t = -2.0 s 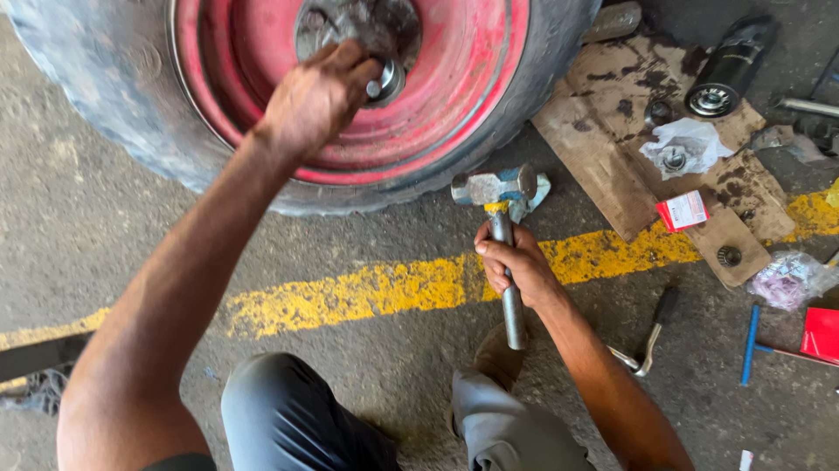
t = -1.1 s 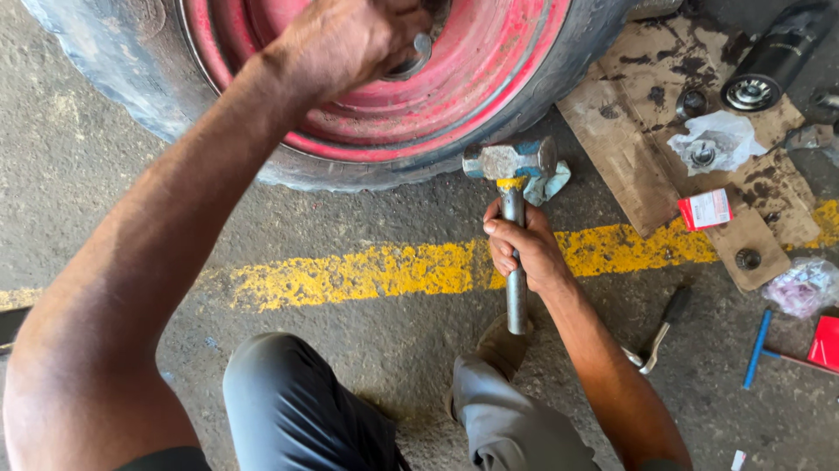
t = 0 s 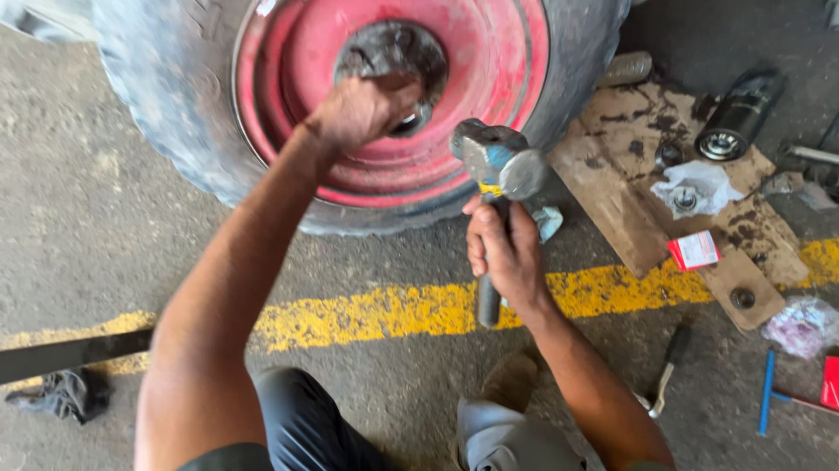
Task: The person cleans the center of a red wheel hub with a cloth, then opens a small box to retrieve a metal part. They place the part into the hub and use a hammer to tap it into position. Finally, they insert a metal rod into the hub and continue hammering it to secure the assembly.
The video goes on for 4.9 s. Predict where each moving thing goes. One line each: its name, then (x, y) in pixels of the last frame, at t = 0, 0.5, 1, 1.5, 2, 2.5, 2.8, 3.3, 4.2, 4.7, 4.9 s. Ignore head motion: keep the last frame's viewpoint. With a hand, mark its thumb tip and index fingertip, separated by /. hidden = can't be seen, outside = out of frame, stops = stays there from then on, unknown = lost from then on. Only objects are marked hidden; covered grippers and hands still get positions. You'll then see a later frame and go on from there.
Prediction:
steel-handled hammer: (494, 209) (487, 203) (490, 216) (514, 214) (509, 215) (499, 201) (468, 172) (466, 171) (450, 178) (456, 173) (492, 190)
short metal rod: (419, 98) (419, 104) (419, 97) (421, 86) (427, 96) (432, 105) (434, 110) (427, 102) stops
left hand: (413, 111)/(420, 90) (407, 111)/(420, 91) (388, 120)/(413, 94) (414, 102)/(411, 84) unknown
right hand: (482, 210)/(471, 214) (461, 203)/(463, 206) (479, 209)/(481, 228) (502, 216)/(500, 228) (500, 213)/(496, 227) (488, 205)/(487, 218) (459, 172)/(460, 183) (462, 170)/(458, 179) (453, 168)/(451, 182) (457, 165)/(454, 182) (484, 189)/(476, 200)

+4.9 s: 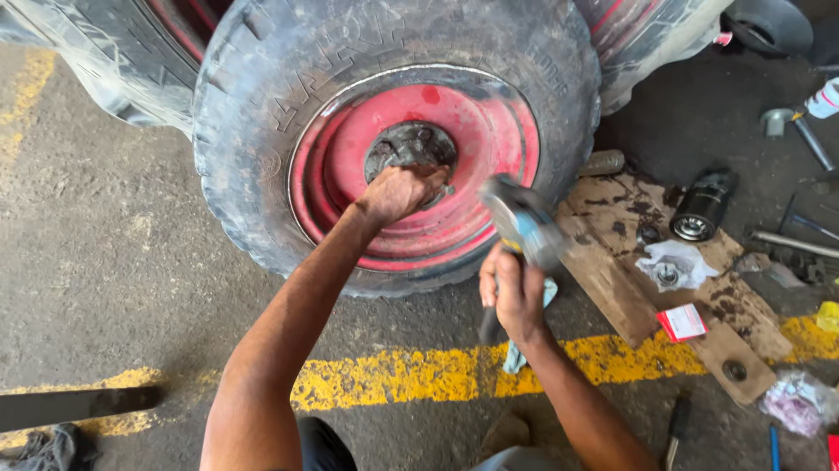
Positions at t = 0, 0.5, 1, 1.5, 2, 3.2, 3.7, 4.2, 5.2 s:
steel-handled hammer: (511, 255) (516, 255) (517, 258) (503, 248) (493, 248) (625, 378) (599, 386) stops
short metal rod: (447, 190) (442, 186) (440, 185) (441, 183) (438, 192) (512, 347) hidden hidden hidden
light blue cloth: (537, 309) (537, 309) (537, 309) (537, 309) (537, 309) (537, 309) (570, 286) (553, 150) hidden
left hand: (435, 189)/(446, 172) (429, 187)/(442, 168) (426, 185)/(438, 167) (427, 184)/(438, 164) (425, 195)/(440, 178) (509, 357)/(527, 339) (538, 333)/(544, 333) (359, 106)/(353, 101) (294, 77)/(275, 83)
right hand: (501, 256)/(492, 267) (491, 256)/(481, 266) (490, 254)/(482, 261) (481, 243)/(474, 256) (491, 244)/(483, 260) (624, 381)/(638, 367) (547, 330)/(546, 323) (513, 192)/(509, 188) (546, 136)/(539, 139)

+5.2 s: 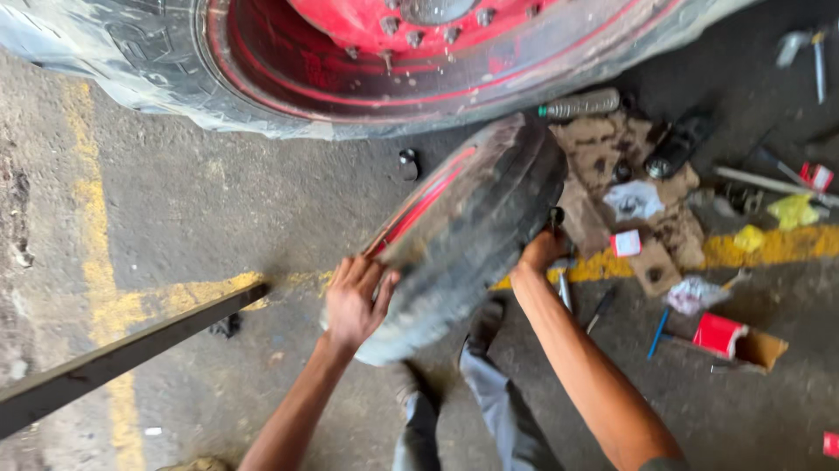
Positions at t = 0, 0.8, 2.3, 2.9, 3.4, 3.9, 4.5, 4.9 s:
small tractor wheel with red rim: (448, 238) (388, 251) (487, 190) (512, 157) (513, 158) (484, 169) stops
light blue cloth: hidden (404, 175) (574, 84) (625, 222) (589, 213) (570, 273) (513, 214) (471, 204)
left hand: (395, 271)/(381, 260) (381, 334)/(358, 310) (510, 207)/(470, 164) (584, 132)/(544, 70) (574, 137)/(549, 78) (534, 261)/(543, 248) (485, 256)/(488, 249) (491, 265)/(490, 251)
right hand: (543, 212)/(540, 206) (396, 201)/(398, 200) (589, 93)/(592, 86) (645, 223)/(641, 218) (600, 220)/(597, 213) (582, 264)/(580, 259) (490, 223)/(493, 213) (480, 210)/(479, 197)

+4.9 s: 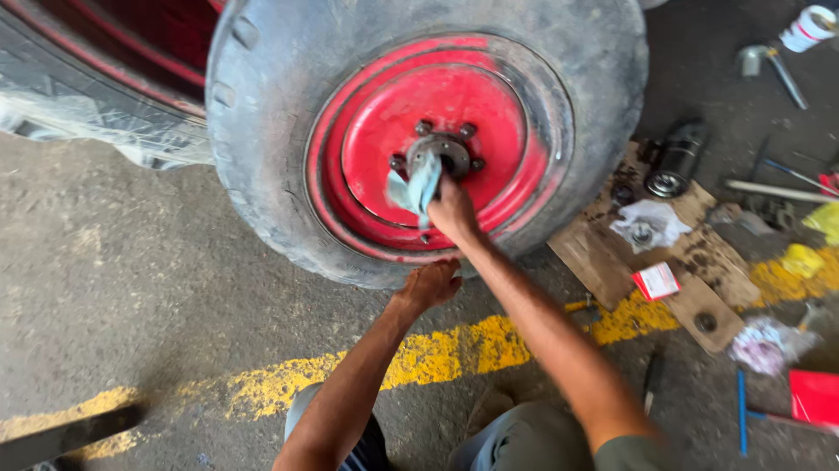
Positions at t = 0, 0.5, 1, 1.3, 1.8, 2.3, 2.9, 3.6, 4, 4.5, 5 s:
light blue cloth: (418, 187) (421, 205) (425, 221) (430, 207) (413, 200) (419, 199) (435, 206) (507, 299) (541, 340) stops
small red and white box: (657, 281) (657, 281) (657, 281) (657, 281) (657, 281) (657, 281) (657, 281) (657, 281) (639, 281) (565, 293) (544, 315)
left hand: (459, 280)/(455, 266) (458, 290)/(454, 281) (448, 289)/(444, 276) (448, 287)/(445, 274) (440, 290)/(436, 280) (444, 287)/(443, 273) (443, 276)/(447, 258) (496, 292)/(483, 297) (510, 300)/(513, 285) (537, 290)/(532, 278) (538, 286)/(558, 300)
right hand: (430, 189)/(426, 173) (445, 194)/(431, 164) (447, 195)/(441, 164) (447, 188)/(435, 171) (430, 195)/(428, 159) (433, 188)/(440, 159) (454, 198)/(445, 175) (522, 305)/(527, 302) (603, 289)/(635, 271) (576, 293)/(578, 275) (556, 310)/(555, 289)

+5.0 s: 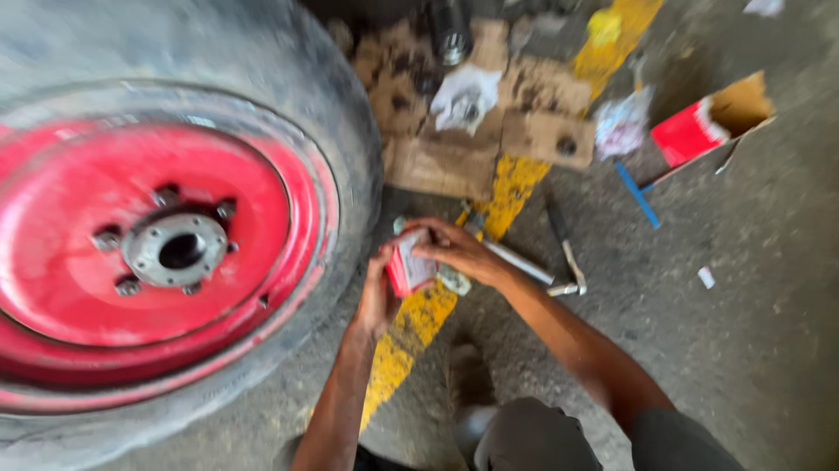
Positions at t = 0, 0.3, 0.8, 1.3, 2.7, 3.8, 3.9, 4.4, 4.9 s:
small red and white box: (410, 263) (403, 262) (367, 263) (359, 258) (369, 258) (327, 268) (334, 262) (351, 250) (349, 238)
left hand: (381, 246)/(416, 235) (386, 242)/(408, 232) (351, 243)/(373, 233) (347, 254)/(356, 226) (348, 269)/(345, 266) (303, 256)/(306, 249) (306, 260)/(310, 250) (338, 277)/(337, 252) (343, 257)/(332, 254)
right hand: (417, 251)/(408, 226) (402, 237)/(392, 222) (358, 241)/(352, 227) (355, 235)/(347, 219) (358, 222)/(363, 219) (335, 255)/(334, 215) (343, 232)/(341, 222) (359, 211)/(360, 233) (358, 208)/(365, 213)

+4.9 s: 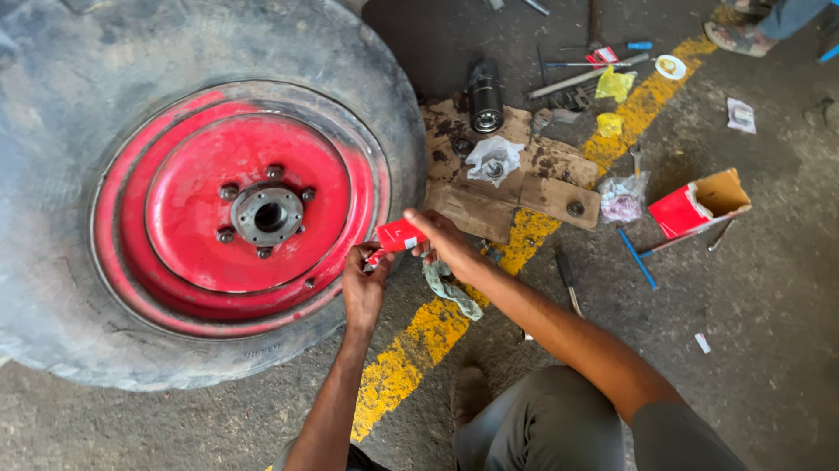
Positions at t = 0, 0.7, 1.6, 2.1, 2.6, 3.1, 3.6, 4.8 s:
small red and white box: (400, 235) (429, 201) (492, 237) stops
left hand: (389, 255)/(379, 253) (365, 248)/(380, 248) (376, 244)/(368, 226) (366, 248)/(364, 249) (344, 239)/(370, 255) (357, 244)/(361, 257) (354, 240)/(364, 248) (353, 243)/(356, 253)
right hand: (413, 213)/(411, 225) (422, 224)/(440, 169) (399, 243)/(399, 247) (395, 269)/(391, 270) (386, 267)/(383, 266) (380, 276)/(383, 276) (382, 271)/(383, 271) (376, 267)/(374, 251)

